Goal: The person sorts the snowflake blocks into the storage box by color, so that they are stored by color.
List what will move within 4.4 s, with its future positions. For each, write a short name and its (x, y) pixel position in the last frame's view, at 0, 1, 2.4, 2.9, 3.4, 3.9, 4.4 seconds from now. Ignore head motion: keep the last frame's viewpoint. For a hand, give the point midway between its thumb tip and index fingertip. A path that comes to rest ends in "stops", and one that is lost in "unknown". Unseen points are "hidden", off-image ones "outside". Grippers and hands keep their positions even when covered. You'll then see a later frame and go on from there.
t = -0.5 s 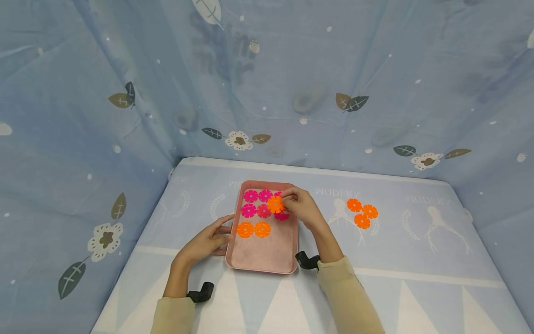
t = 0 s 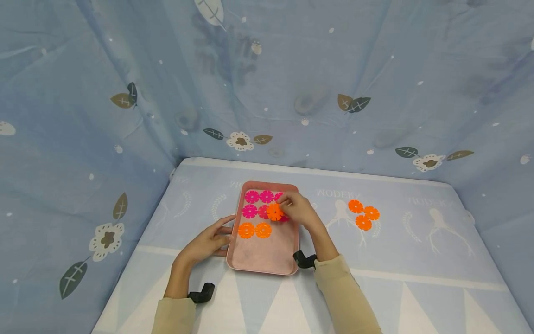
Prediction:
orange snowflake block: (275, 212) (281, 233) stops
right hand: (278, 205) (280, 219) (354, 212) (375, 211) (374, 214) (375, 215) (379, 211)

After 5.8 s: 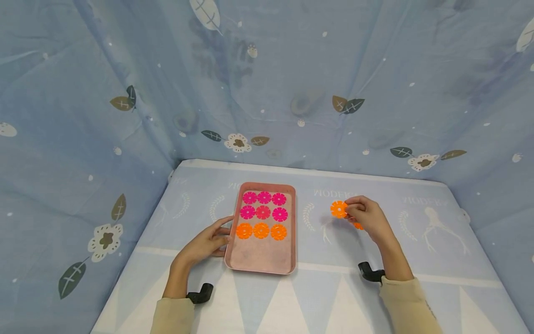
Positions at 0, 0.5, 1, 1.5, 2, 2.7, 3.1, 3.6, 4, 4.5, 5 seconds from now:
orange snowflake block: (339, 210) (309, 209) (275, 211) (249, 221) (245, 248) (241, 253) stops
right hand: (345, 206) (313, 205) (278, 206) (250, 216) (242, 241) (251, 229) (276, 215) (308, 209) (337, 209) (358, 210) (360, 219)

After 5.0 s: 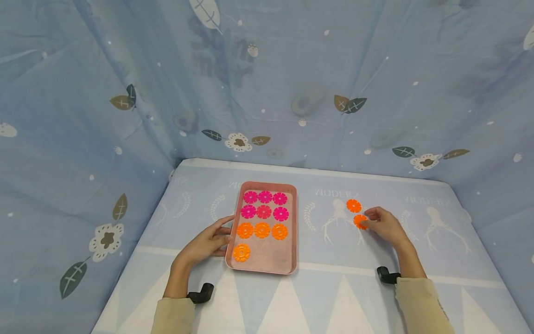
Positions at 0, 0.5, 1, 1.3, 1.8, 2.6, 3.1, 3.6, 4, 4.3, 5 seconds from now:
orange snowflake block: (361, 222) (362, 222) (362, 221) (361, 221) (350, 219) (319, 219) (288, 218) (261, 223) (258, 235) (261, 247) (261, 254)
right hand: (361, 219) (363, 222) (365, 218) (364, 217) (353, 213) (320, 214) (289, 212) (262, 217) (256, 227) (257, 240) (266, 228)

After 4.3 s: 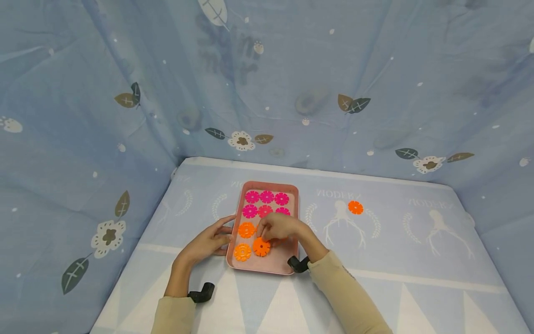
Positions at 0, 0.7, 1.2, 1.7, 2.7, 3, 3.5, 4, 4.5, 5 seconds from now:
orange snowflake block: (355, 208) (355, 208) (355, 208) (355, 208) (355, 208) (355, 207) (356, 208) (358, 207) (353, 206) (338, 206)
right hand: (258, 239) (267, 227) (298, 207) (327, 200) (356, 204) (354, 206) (359, 205) (361, 203) (357, 201) (341, 201)

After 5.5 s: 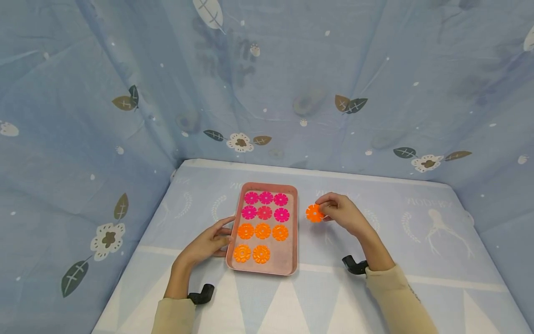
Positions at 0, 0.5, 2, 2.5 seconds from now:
orange snowflake block: (315, 213) (292, 220) (281, 254) (280, 256)
right hand: (316, 207) (292, 213) (274, 245) (273, 237)

